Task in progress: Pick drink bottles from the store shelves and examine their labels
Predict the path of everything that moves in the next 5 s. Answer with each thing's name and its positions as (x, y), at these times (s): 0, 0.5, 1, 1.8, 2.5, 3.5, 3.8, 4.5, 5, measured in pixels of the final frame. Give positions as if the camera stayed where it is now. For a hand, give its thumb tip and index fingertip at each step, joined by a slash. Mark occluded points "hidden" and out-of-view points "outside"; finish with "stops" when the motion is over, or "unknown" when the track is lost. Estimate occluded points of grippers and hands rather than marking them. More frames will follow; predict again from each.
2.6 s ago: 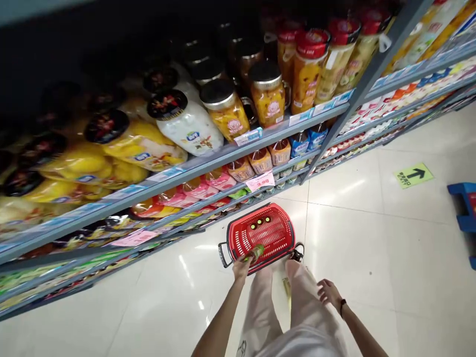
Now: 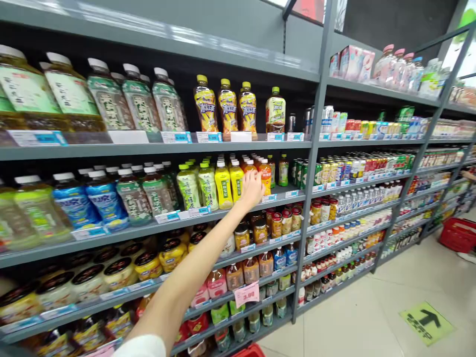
orange juice bottle with white cap: (265, 178) (267, 180) (288, 242) (278, 317) (285, 321) (287, 323) (289, 321) (285, 323) (276, 317)
left hand: (263, 183)/(263, 175) (275, 176)/(273, 160) (294, 231)/(276, 200) (287, 318)/(271, 271) (296, 326)/(280, 279) (300, 331)/(279, 290) (305, 328)/(285, 288) (297, 324)/(275, 286) (273, 291)/(259, 269)

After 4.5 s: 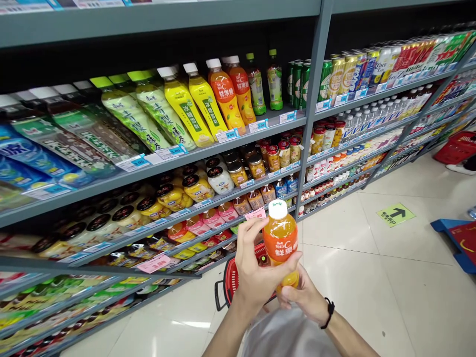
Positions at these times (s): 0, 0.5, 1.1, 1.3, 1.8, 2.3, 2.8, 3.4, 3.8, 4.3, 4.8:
orange juice bottle with white cap: (282, 248) (272, 243) (264, 248) (262, 252) (259, 256) (257, 260) (260, 265) (261, 271) (260, 268) (259, 267) (265, 259)
left hand: (293, 250)/(267, 222) (266, 225)/(250, 205) (233, 223)/(247, 210) (222, 223)/(241, 212) (217, 230)/(237, 218) (222, 246)/(242, 212) (244, 254)/(250, 218) (277, 300)/(264, 252) (272, 287)/(259, 239) (233, 246)/(241, 222) (233, 247)/(234, 222)
right hand: (282, 291)/(276, 264) (294, 275)/(273, 269) (278, 291)/(289, 253) (285, 286)/(296, 257) (285, 289)/(296, 266) (284, 298)/(284, 271) (289, 293)/(263, 294) (266, 309)/(264, 267) (267, 310)/(266, 269) (285, 314)/(274, 280) (303, 285)/(277, 283)

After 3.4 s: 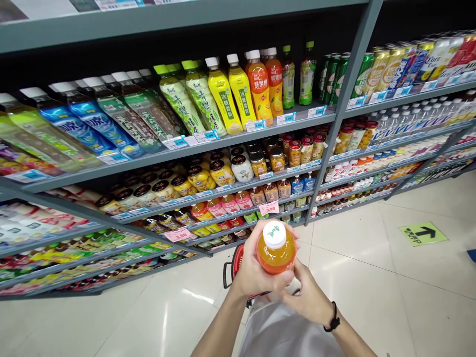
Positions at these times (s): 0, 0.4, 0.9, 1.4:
orange juice bottle with white cap: (276, 251) (275, 248) (275, 246) (282, 241)
left hand: (293, 273)/(284, 231) (290, 261)/(280, 219) (257, 221)/(264, 203) (257, 222)/(257, 202)
right hand: (276, 288)/(277, 251) (276, 289)/(278, 253) (295, 293)/(286, 263) (315, 272)/(289, 266)

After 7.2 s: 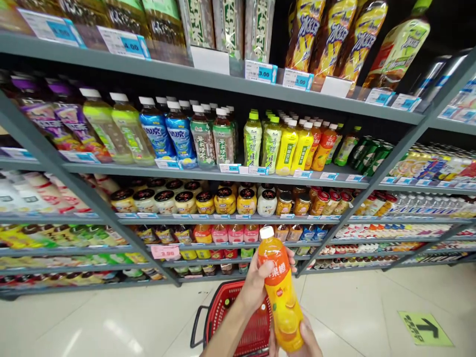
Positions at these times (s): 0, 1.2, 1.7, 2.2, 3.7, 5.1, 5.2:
orange juice bottle with white cap: (280, 290) (283, 293) (272, 284) (272, 276) (273, 275) (263, 282) (262, 282)
left hand: (272, 262)/(283, 247) (291, 320)/(277, 251) (271, 263)/(264, 232) (273, 254)/(262, 230) (257, 244)/(255, 229) (241, 254)/(247, 230) (246, 259)/(248, 232)
right hand: (301, 324)/(275, 312) (297, 344)/(280, 320) (299, 309)/(264, 308) (297, 310)/(264, 322) (306, 319)/(276, 318) (301, 302)/(274, 309) (295, 295)/(264, 329)

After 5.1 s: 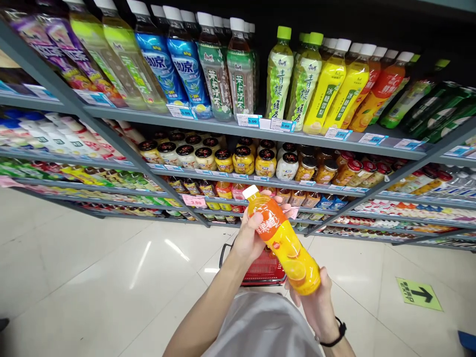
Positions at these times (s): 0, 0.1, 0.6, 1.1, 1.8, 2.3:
orange juice bottle with white cap: (283, 243) (282, 242) (280, 255) (277, 262) (267, 258) (280, 247)
left hand: (262, 214)/(268, 189) (269, 220)/(269, 191) (294, 269)/(293, 229) (290, 306)/(297, 245) (264, 245)/(275, 220) (263, 202)/(272, 201)
right hand: (320, 266)/(290, 265) (313, 258)/(279, 279) (292, 263)/(272, 292) (298, 267)/(270, 277) (293, 295)/(270, 271) (309, 265)/(273, 294)

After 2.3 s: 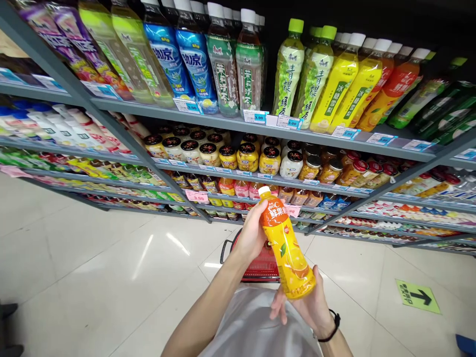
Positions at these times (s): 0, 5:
orange juice bottle with white cap: (393, 91) (243, 235)
left hand: (269, 199)/(278, 199) (250, 210)/(254, 196)

